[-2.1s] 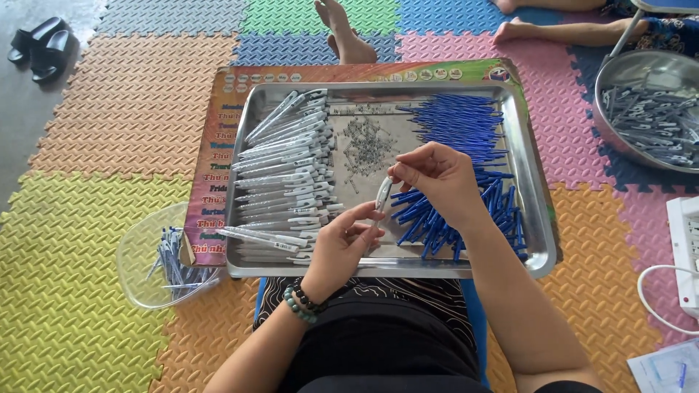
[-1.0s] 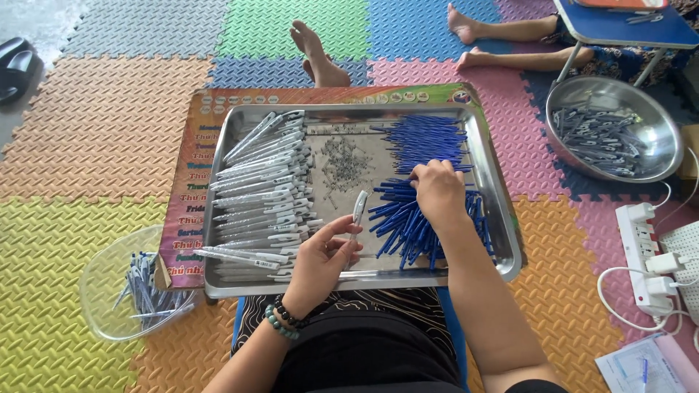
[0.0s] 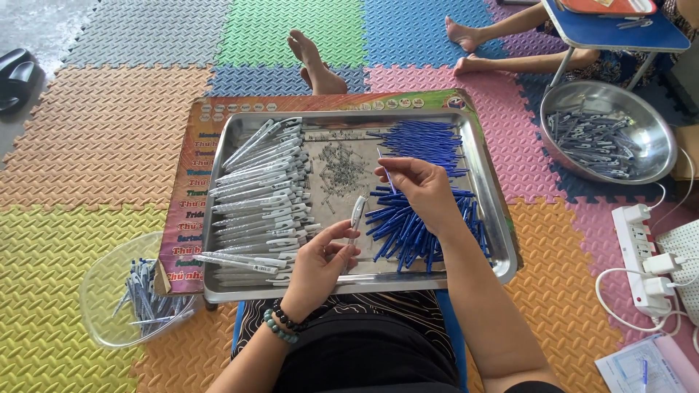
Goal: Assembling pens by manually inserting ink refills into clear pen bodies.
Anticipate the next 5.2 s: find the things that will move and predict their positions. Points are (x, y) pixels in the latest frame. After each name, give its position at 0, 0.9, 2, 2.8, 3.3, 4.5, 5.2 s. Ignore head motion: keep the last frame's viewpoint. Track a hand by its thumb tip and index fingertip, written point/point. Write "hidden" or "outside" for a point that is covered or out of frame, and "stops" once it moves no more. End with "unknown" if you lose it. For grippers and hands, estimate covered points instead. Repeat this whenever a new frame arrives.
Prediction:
thin blue ink refill: (387, 172) (393, 165) (374, 185) (343, 228) (345, 228) (347, 232) (348, 237)
left hand: (351, 247)/(351, 219) (351, 249)/(351, 221) (354, 251)/(354, 223) (344, 243)/(338, 212) (345, 245)/(338, 212) (348, 250)/(342, 215) (349, 243)/(348, 218)
right hand: (391, 175)/(381, 158) (393, 170)/(412, 126) (378, 182)/(377, 160) (408, 174)/(405, 171) (413, 182)/(410, 176) (376, 190)/(378, 186) (373, 179)/(368, 159)

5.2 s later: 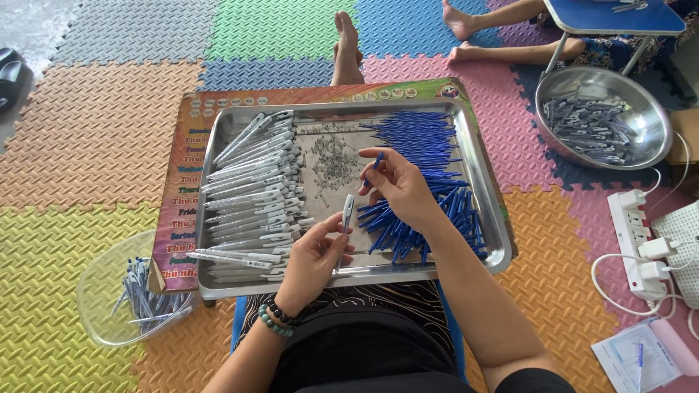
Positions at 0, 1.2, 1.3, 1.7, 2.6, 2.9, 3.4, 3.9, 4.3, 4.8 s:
blue pen plunger: (372, 169) (376, 164) (376, 165) (367, 174) (355, 188) (359, 189) (366, 178) stops
right hand: (368, 171)/(363, 150) (381, 158)/(381, 138) (383, 158)/(382, 139) (375, 168)/(370, 152) (363, 184)/(354, 180) (366, 183)/(353, 178) (369, 179)/(366, 162) stops

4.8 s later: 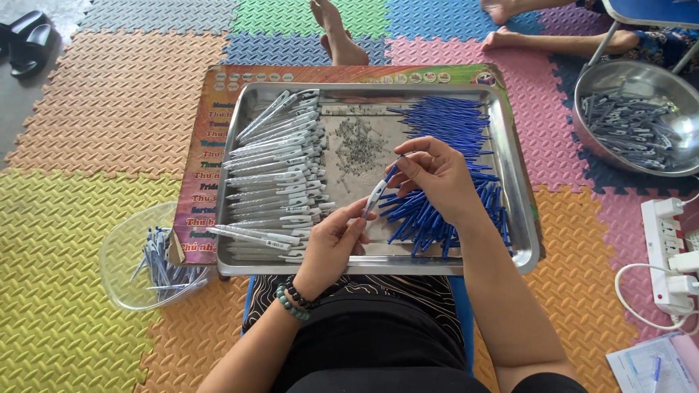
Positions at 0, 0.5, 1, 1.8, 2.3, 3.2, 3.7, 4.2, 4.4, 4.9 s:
clear pen barrel with white clip: (368, 207) (369, 209) (369, 210) (371, 211) (371, 211) (368, 208) (370, 209) (369, 210) (347, 206) (127, 215)
thin blue ink refill: (366, 212) (366, 213) (367, 214) (369, 215) (369, 214) (366, 213) (367, 214) (366, 215) (346, 210) (126, 219)
blue pen plunger: (392, 171) (391, 176) (393, 177) (394, 174) (390, 180) (384, 182) (386, 186) (385, 187) (358, 174) (133, 187)
left hand: (361, 221)/(367, 197) (361, 220)/(368, 197) (362, 221)/(368, 198) (365, 222)/(372, 202) (363, 222)/(370, 203) (358, 222)/(366, 202) (360, 223)/(366, 205) (360, 223)/(366, 203) (338, 223)/(340, 195) (128, 228)/(121, 215)
right hand: (401, 163)/(397, 152) (401, 164)/(398, 155) (400, 165)/(400, 161) (405, 164)/(397, 151) (398, 172)/(389, 163) (388, 174)/(382, 182) (387, 172)/(386, 194) (387, 168)/(391, 196) (397, 158)/(394, 167) (396, 176)/(386, 172)

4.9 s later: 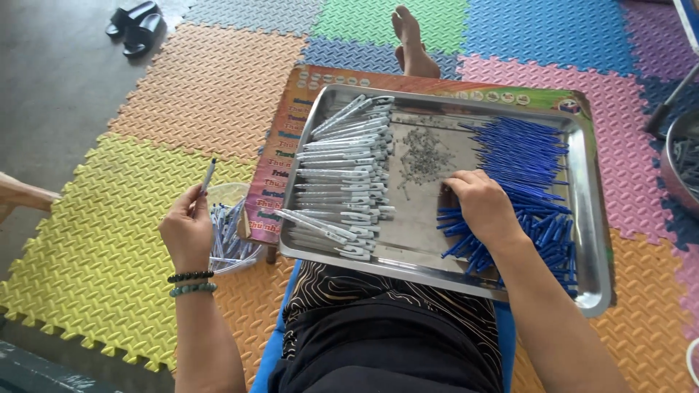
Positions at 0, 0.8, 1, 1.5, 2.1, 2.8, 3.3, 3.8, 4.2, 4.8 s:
clear pen barrel with white clip: (312, 227) (331, 222) (357, 199) (431, 216) (432, 217) (418, 210) (424, 213) (430, 215) (425, 216) (420, 215)
blue pen plunger: hidden hidden hidden hidden hidden hidden (448, 185) (463, 177) (451, 180) (434, 185)
small metal spring: hidden (452, 167) (456, 166) (448, 177) (439, 187) hidden hidden hidden hidden hidden
left hand: (203, 198)/(200, 185) (318, 223)/(331, 218) (350, 208)/(357, 190) (420, 230)/(425, 202) (419, 231)/(425, 203) (409, 218)/(414, 193) (408, 223)/(422, 201) (416, 229)/(429, 204) (415, 226)/(425, 201) (412, 225)/(419, 199)
right hand: (456, 187)/(446, 182) (456, 179)/(455, 166) (459, 177)/(459, 160) (456, 178)/(459, 168) (443, 189)/(442, 183) (458, 196)/(461, 198) (454, 181)/(450, 180) (458, 176)/(460, 162) (474, 164)/(472, 154) (501, 182)/(500, 181)

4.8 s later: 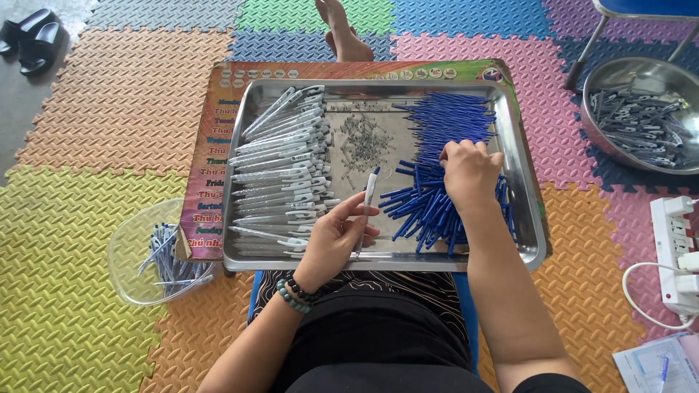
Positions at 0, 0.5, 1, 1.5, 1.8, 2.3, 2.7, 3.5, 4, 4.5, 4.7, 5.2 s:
blue pen plunger: (376, 171) (376, 171) (376, 171) (366, 186) (375, 168) (386, 174) (389, 174) (393, 174) (390, 174) (386, 176) stops
thin blue ink refill: hidden (400, 160) (396, 154) (354, 205) (358, 207) (362, 208) (364, 209) stops
left hand: (363, 218)/(367, 191) (361, 216)/(368, 191) (361, 217)/(370, 194) (350, 210)/(357, 185) (354, 212)/(360, 189) (357, 214)/(365, 191) (359, 217)/(369, 194) (364, 222)/(374, 195) stops
right hand: (446, 161)/(445, 160) (418, 143)/(407, 140) (400, 160)/(380, 163) (371, 178)/(369, 178) (381, 172)/(377, 168) (395, 166)/(387, 166) (398, 167)/(389, 167) (400, 164)/(397, 154) (397, 167)/(390, 165) (391, 172)/(387, 176) (391, 175)/(386, 178) (389, 177)/(388, 184)

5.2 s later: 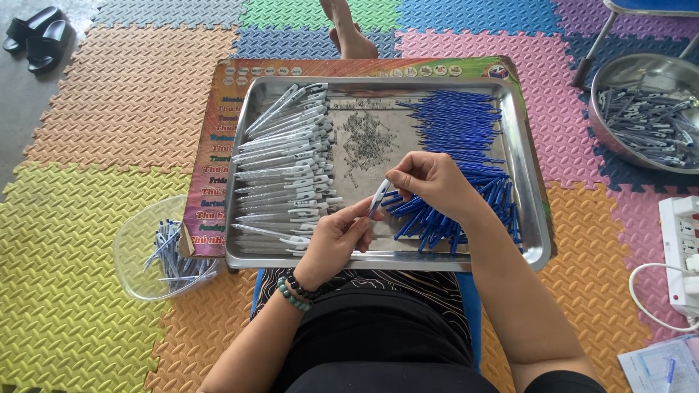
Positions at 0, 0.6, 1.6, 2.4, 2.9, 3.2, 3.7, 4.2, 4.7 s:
right hand: (391, 175)/(391, 182) (394, 174)/(388, 179) (398, 165)/(392, 171) (395, 171)/(388, 173) (398, 164)/(386, 167) (387, 164)/(385, 176) (388, 162)/(396, 178) (391, 163)/(393, 174) (392, 166)/(397, 179)

